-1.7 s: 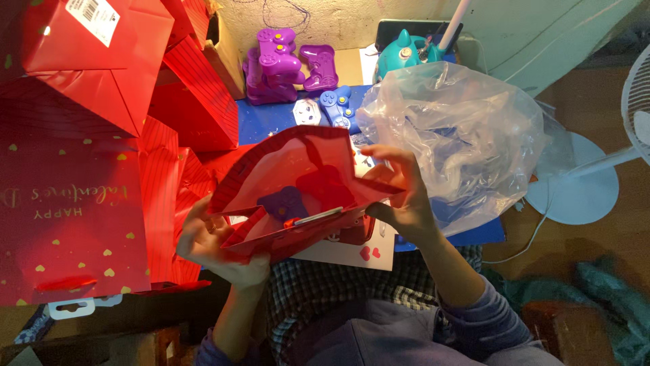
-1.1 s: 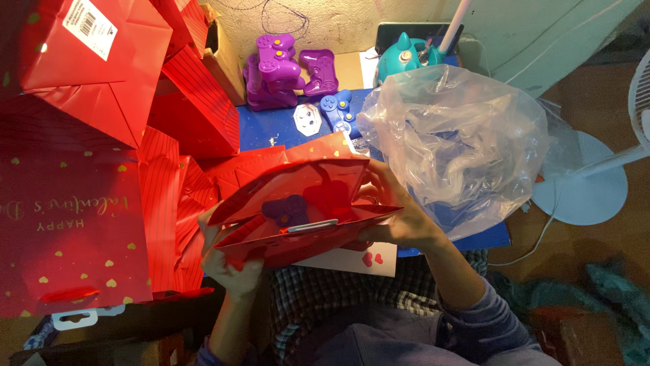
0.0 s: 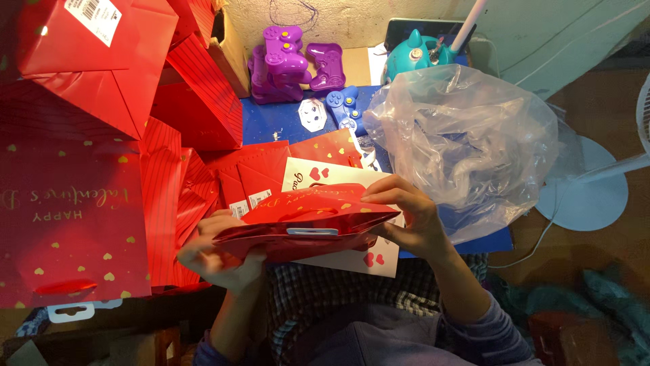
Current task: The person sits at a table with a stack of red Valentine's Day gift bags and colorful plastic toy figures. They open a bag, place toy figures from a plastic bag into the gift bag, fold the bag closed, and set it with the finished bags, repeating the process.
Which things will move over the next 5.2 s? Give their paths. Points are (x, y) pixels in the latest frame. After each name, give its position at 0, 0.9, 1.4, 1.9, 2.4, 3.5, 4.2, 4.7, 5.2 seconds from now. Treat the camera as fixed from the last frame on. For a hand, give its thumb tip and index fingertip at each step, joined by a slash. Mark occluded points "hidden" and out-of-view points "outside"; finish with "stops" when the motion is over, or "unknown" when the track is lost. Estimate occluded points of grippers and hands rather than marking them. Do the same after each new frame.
red Happy Valentine's Day gift bag: (305, 222) (321, 235) (311, 215) (314, 210) (323, 217) hidden outside hidden hidden
left hand: (267, 253)/(216, 229) (277, 288)/(251, 264) (287, 236)/(258, 206) (282, 219)/(260, 207) (285, 226)/(270, 218) unknown
right hand: (367, 233)/(364, 199) (375, 253)/(375, 232) (354, 237)/(351, 187) (351, 221)/(352, 184) (368, 208)/(370, 194) (380, 191)/(365, 167) (343, 209)/(332, 208) (344, 207)/(335, 203) (388, 211)/(387, 195)

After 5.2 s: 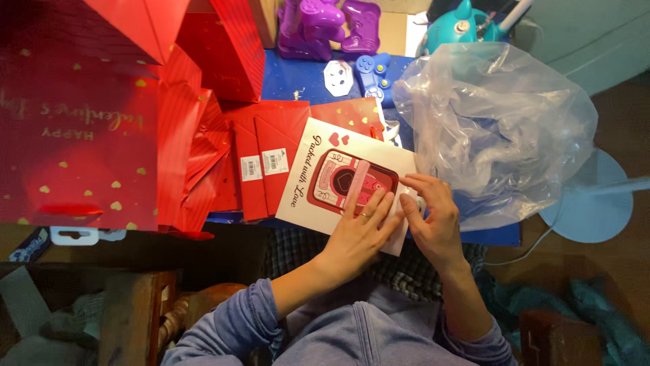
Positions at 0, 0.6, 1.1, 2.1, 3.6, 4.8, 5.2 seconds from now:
white Packed with Love gift bag: (350, 186) (329, 158) (332, 157) (334, 149) (307, 162) (303, 187) (308, 186)
purple toy game controller: (362, 27) (362, 27) (362, 27) (362, 27) (362, 27) (363, 25) (360, 48)
left hand: (381, 244)/(398, 207) (358, 212)/(367, 194) (384, 214)/(373, 168) (326, 198)/(332, 172) (257, 154)/(241, 131) (253, 200)/(256, 185) (258, 199)/(264, 183)
right hand: (402, 195)/(404, 178) (413, 218)/(392, 186) (371, 217)/(363, 203) (385, 206)/(392, 174) (405, 167)/(394, 168) (364, 48)/(368, 42) (393, 44)/(404, 30)

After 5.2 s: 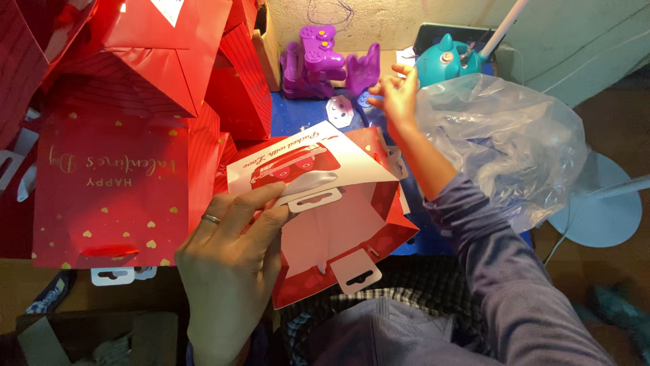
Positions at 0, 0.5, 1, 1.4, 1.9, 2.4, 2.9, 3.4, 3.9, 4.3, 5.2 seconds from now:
white Packed with Love gift bag: (320, 208) (318, 204) (322, 187) (305, 177) (332, 175) (376, 189) (371, 186) (354, 192) (312, 189) (313, 190) (320, 190)
blue toy game controller: (370, 104) (367, 107) (416, 73) (303, 191) (309, 159) (328, 173) (326, 178) (324, 199) stops
purple toy game controller: (363, 70) (363, 70) (363, 70) (363, 70) (363, 70) (363, 70) (363, 70) (363, 70) (363, 70) (366, 79) (388, 103)
left hand: (277, 224)/(281, 209) (274, 212)/(279, 197) (285, 192)/(275, 173) (251, 201)/(258, 138) (284, 218)/(285, 172) (304, 238)/(316, 185) (308, 234)/(316, 180) (272, 225)/(278, 178) (239, 193)/(238, 159) (245, 194)/(248, 161) (254, 198)/(267, 165)
right hand: (383, 77)/(391, 64) (368, 118)/(380, 79) (405, 101)/(425, 23) (327, 215)/(306, 165) (318, 169)/(299, 125) (343, 176)/(335, 160) (337, 190)/(343, 166) (316, 218)/(330, 173) (377, 58)/(372, 42) (349, 115)/(344, 64) (356, 128)/(372, 89)

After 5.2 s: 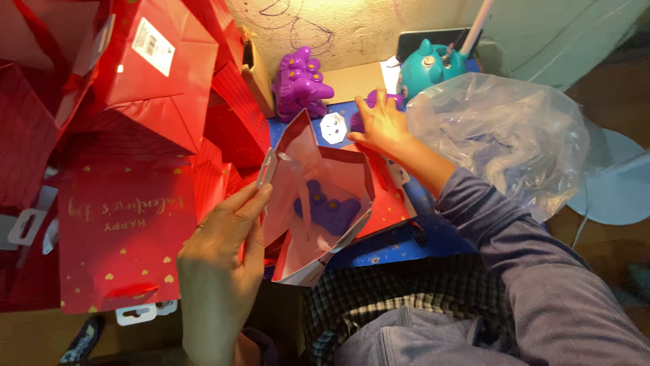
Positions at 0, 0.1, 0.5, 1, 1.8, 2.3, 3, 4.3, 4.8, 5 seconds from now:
white Packed with Love gift bag: (317, 201) (315, 200) (319, 195) (320, 213) (347, 247) (342, 243) (319, 230) (320, 205) (331, 182) (335, 168)
blue toy game controller: (327, 208) (327, 208) (327, 208) (327, 208) (327, 208) (327, 208) (327, 208) (330, 207) (356, 186) (347, 183)
purple toy game controller: (376, 110) (375, 110) (357, 92) (357, 236) (320, 236) (316, 240) (305, 251) (295, 217) (311, 189) (304, 185)
left hand: (256, 217)/(263, 184) (255, 218)/(263, 185) (255, 219)/(261, 187) (273, 239)/(252, 189) (306, 272)/(294, 194) (293, 261)/(285, 193) (280, 233)/(261, 182) (338, 248)/(329, 236) (316, 233)/(285, 214) (309, 208)/(292, 203)
right hand: (352, 138)/(362, 99) (351, 138)/(358, 106) (357, 102)/(354, 79) (373, 264)/(325, 245) (341, 279)/(326, 266) (370, 284)/(353, 268) (349, 212)/(318, 199) (368, 226)/(376, 181) (396, 207)/(407, 201) (393, 203)/(391, 183)

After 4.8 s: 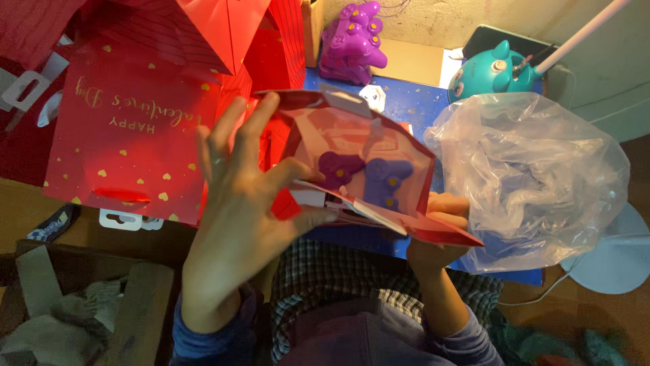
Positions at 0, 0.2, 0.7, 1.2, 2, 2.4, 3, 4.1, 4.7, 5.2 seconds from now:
white Packed with Love gift bag: (361, 168) (372, 156) (369, 162) (374, 183) (400, 222) (347, 180) (353, 181) (358, 180) (359, 185) (360, 187)
blue toy game controller: (386, 181) (379, 175) (382, 165) (383, 175) hidden hidden hidden hidden hidden hidden
left hand: (335, 217)/(309, 186) (336, 189)/(320, 177) (328, 184)/(313, 164) (333, 200)/(313, 136) (343, 215)/(339, 212) (327, 232)/(329, 220) (299, 210)/(311, 197) (315, 160)/(277, 135) (318, 174)/(272, 138) (333, 184)/(286, 133)
right hand: (413, 214)/(424, 211) (415, 210)/(418, 188) (412, 189)/(415, 176) (402, 198)/(418, 172) (420, 204)/(422, 190) (417, 197)/(409, 191) (401, 174)/(407, 152) (401, 140)/(403, 147) (408, 149)/(401, 150) (409, 163)/(393, 157)

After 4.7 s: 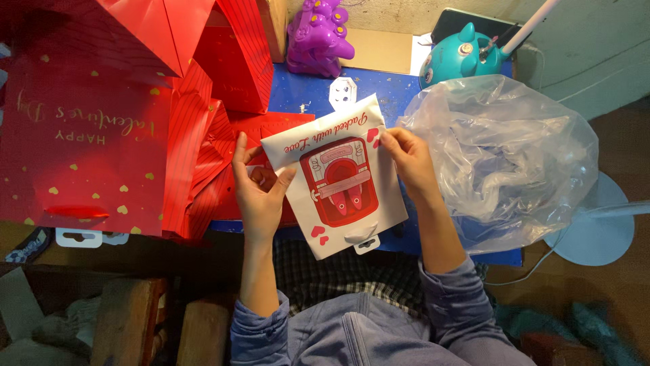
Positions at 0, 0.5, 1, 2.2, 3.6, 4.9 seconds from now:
white Packed with Love gift bag: (337, 178) (338, 179) (383, 157) (364, 149) (330, 165) (326, 146)
left hand: (294, 170)/(243, 136) (309, 178)/(257, 130) (336, 222)/(273, 142) (305, 188)/(276, 151) (312, 155)/(293, 108) (302, 98)/(304, 81)
right hand: (383, 137)/(377, 139) (385, 152)/(370, 147) (407, 154)/(395, 141) (425, 181)/(424, 154) (380, 152)/(380, 146) (372, 192)/(384, 143)

